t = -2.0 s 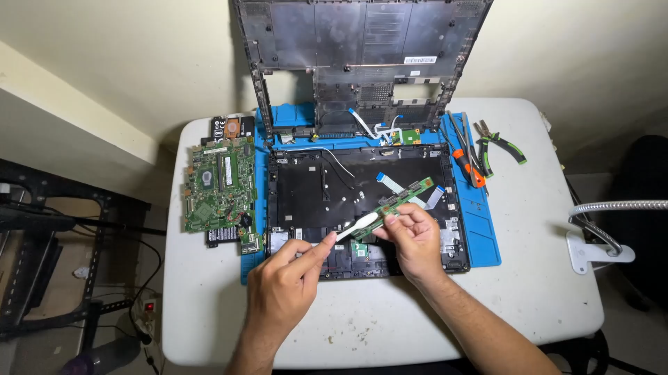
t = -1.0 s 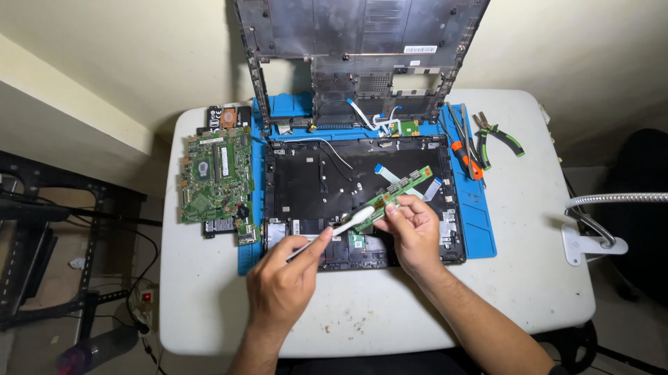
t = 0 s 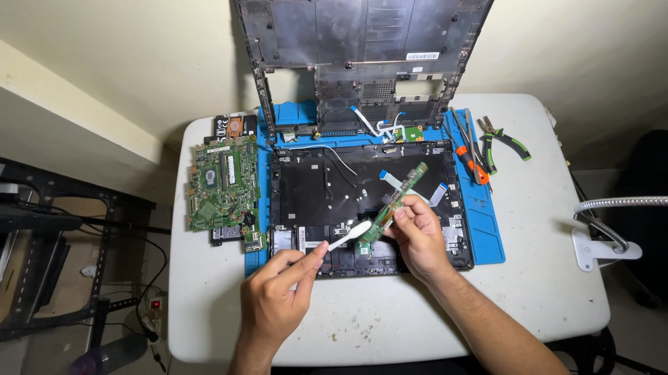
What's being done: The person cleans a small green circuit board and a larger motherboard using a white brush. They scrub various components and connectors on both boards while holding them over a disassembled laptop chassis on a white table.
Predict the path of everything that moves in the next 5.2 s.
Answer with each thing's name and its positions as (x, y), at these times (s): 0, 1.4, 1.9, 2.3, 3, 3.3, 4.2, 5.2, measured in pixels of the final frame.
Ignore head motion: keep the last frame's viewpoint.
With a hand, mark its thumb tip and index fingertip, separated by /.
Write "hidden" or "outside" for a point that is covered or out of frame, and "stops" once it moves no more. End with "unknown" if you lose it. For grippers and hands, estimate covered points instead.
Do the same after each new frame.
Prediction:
white toothbrush: (330, 247) (368, 225) (379, 228) (381, 227) (372, 218) (373, 218) (371, 220) (374, 232)
small narrow green circuit board: (392, 206) (396, 217) (393, 216) (397, 213) (382, 226) (385, 220) (387, 216) (406, 201)
left hand: (313, 261)/(324, 244) (350, 254)/(363, 225) (361, 259)/(372, 231) (361, 258)/(374, 230) (355, 252)/(368, 222) (352, 250)/(367, 219) (354, 251)/(368, 221) (349, 261)/(369, 232)
right hand: (397, 212)/(397, 206) (399, 216)/(388, 215) (396, 215)/(390, 209) (403, 211)/(396, 203) (390, 221)/(384, 214) (389, 219)/(383, 213) (390, 214)/(384, 207) (411, 199)/(407, 193)

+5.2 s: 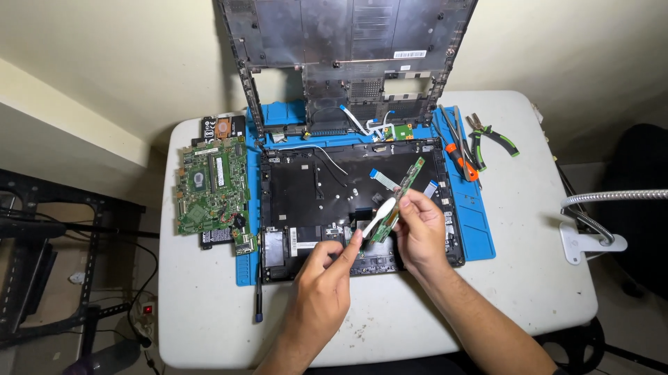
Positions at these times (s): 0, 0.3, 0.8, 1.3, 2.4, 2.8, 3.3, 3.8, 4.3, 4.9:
white toothbrush: (364, 233) (362, 228) (357, 245) (349, 250) (371, 242) (353, 240) (353, 236) (352, 236) (342, 220) (341, 220)
small narrow green circuit board: (397, 201) (387, 207) (407, 197) (405, 197) (405, 215) (388, 221) (379, 229) (372, 232) (371, 214) (367, 213)
left hand: (340, 264)/(360, 234) (339, 256)/(357, 228) (330, 275)/(353, 246) (322, 276)/(342, 248) (343, 265)/(366, 242) (311, 256)/(349, 236) (311, 257)/(349, 236) (313, 258)/(350, 237) (308, 239)/(339, 217) (309, 237)/(338, 218)
right hand: (401, 199)/(397, 194) (393, 204)/(388, 199) (410, 195)/(407, 188) (409, 195)/(402, 184) (433, 202)/(378, 199) (427, 204)/(353, 229) (415, 211)/(340, 233) (411, 221)/(336, 236) (375, 223)/(363, 194) (372, 223)/(356, 204)

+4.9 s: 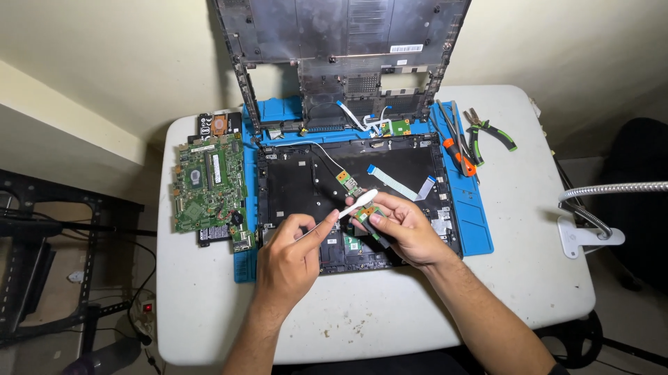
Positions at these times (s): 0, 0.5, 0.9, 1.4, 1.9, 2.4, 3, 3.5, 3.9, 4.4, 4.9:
white toothbrush: (338, 216) (340, 216) (333, 201) (335, 196) (337, 200) (326, 202) (332, 198) (333, 185) (341, 198) (349, 203) (346, 214)
small narrow green circuit board: (364, 208) (370, 205) (375, 202) (374, 201) (370, 204) (380, 196) (384, 193) (375, 201) (378, 194) (375, 198) (397, 186)
left hand: (306, 233)/(335, 213) (308, 231)/(338, 216) (305, 219)/(332, 203) (305, 215)/(333, 196) (307, 219)/(334, 202) (297, 218)/(324, 201) (303, 212)/(331, 196) (306, 203)/(329, 182) (307, 216)/(339, 197) (316, 219)/(349, 205) (309, 227)/(342, 212)
right hand: (370, 218)/(353, 200) (374, 210)/(365, 184) (378, 210)/(371, 184) (378, 210)/(370, 185) (374, 212)/(366, 186) (384, 204)/(378, 177) (387, 202)/(381, 174) (381, 211)/(372, 182) (384, 205)/(377, 176) (376, 203)/(371, 176) (397, 204)/(395, 168)

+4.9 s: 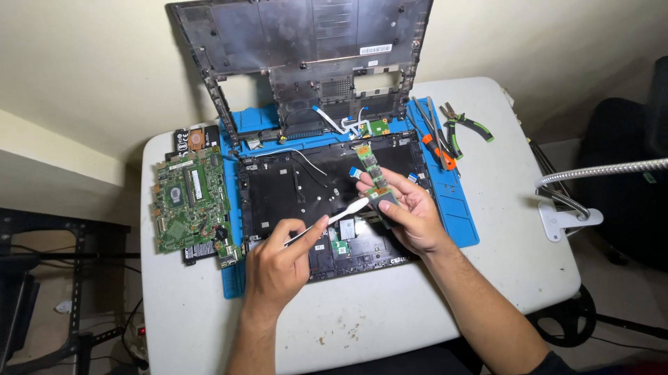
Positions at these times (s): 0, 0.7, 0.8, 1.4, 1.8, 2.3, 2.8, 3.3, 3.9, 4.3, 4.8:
white toothbrush: (329, 221) (320, 217) (337, 223) (339, 220) (351, 234) (338, 232) (339, 227) (358, 225) (353, 229) (255, 207) (277, 213)
small narrow green circuit board: (378, 187) (379, 179) (376, 181) (372, 188) (379, 184) (377, 194) (380, 192) (392, 182) (406, 177) (414, 169) (415, 164)
left hand: (293, 237)/(325, 219) (285, 237)/(316, 216) (307, 235)/(332, 221) (310, 233)/(334, 217) (316, 250)/(350, 232) (318, 247)/(333, 230) (321, 241)/(337, 225) (334, 243)/(357, 226) (332, 245)/(353, 227) (255, 225)/(250, 203) (275, 225)/(271, 210)
right hand: (380, 206)/(374, 170) (385, 194)/(378, 161) (388, 189)/(375, 165) (384, 194)/(369, 173) (391, 190)/(377, 171) (388, 188)/(368, 182) (396, 192)/(362, 182) (408, 189)/(382, 163) (422, 181)/(399, 156) (432, 172)/(408, 149) (418, 180)/(416, 146)

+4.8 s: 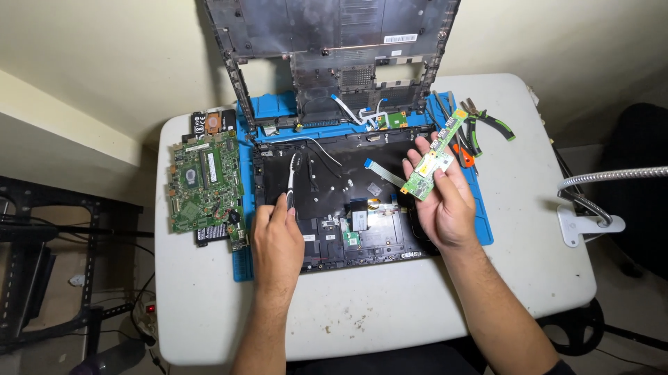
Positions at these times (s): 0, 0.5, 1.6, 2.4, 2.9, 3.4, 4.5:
small narrow green circuit board: (434, 158) (370, 181) (335, 173) (337, 174) (348, 176) (353, 177) (345, 177)
white ribbon cable with blue ends: (392, 178) (392, 178) (369, 170) (365, 197) (380, 200) (388, 198) (392, 195)
left hand: (288, 211)/(284, 196) (364, 208)/(355, 195) (332, 195)/(326, 187) (334, 195)/(329, 184) (343, 201)/(337, 186) (346, 199)/(341, 186) (346, 200)/(343, 187)
right hand: (436, 174)/(436, 140) (373, 202)/(376, 162) (370, 176)/(379, 157) (362, 194)/(358, 191) (370, 196)/(367, 192) (371, 196)/(371, 192) (373, 196)/(375, 192)

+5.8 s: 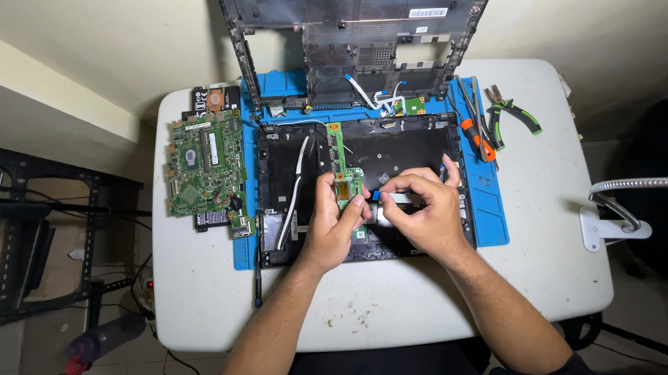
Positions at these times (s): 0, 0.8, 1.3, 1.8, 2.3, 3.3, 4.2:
small narrow green circuit board: (343, 172) (356, 175) (363, 177) (363, 177) (364, 177) (362, 177) (328, 170)
white ribbon cable with blue ends: (407, 198) (404, 202) (407, 205) (407, 206) (406, 205) (403, 208) (384, 185)
left hand: (358, 199)/(352, 177) (351, 198)/(358, 182) (355, 198)/(362, 182) (356, 198)/(363, 183) (357, 197)/(363, 183) (364, 197)/(360, 181) (341, 190)/(336, 173)
right hand: (383, 197)/(385, 193) (378, 199)/(382, 195) (379, 199)/(382, 196) (380, 199)/(384, 196) (377, 196)/(381, 192) (373, 200)/(377, 196) (404, 191)/(414, 178)

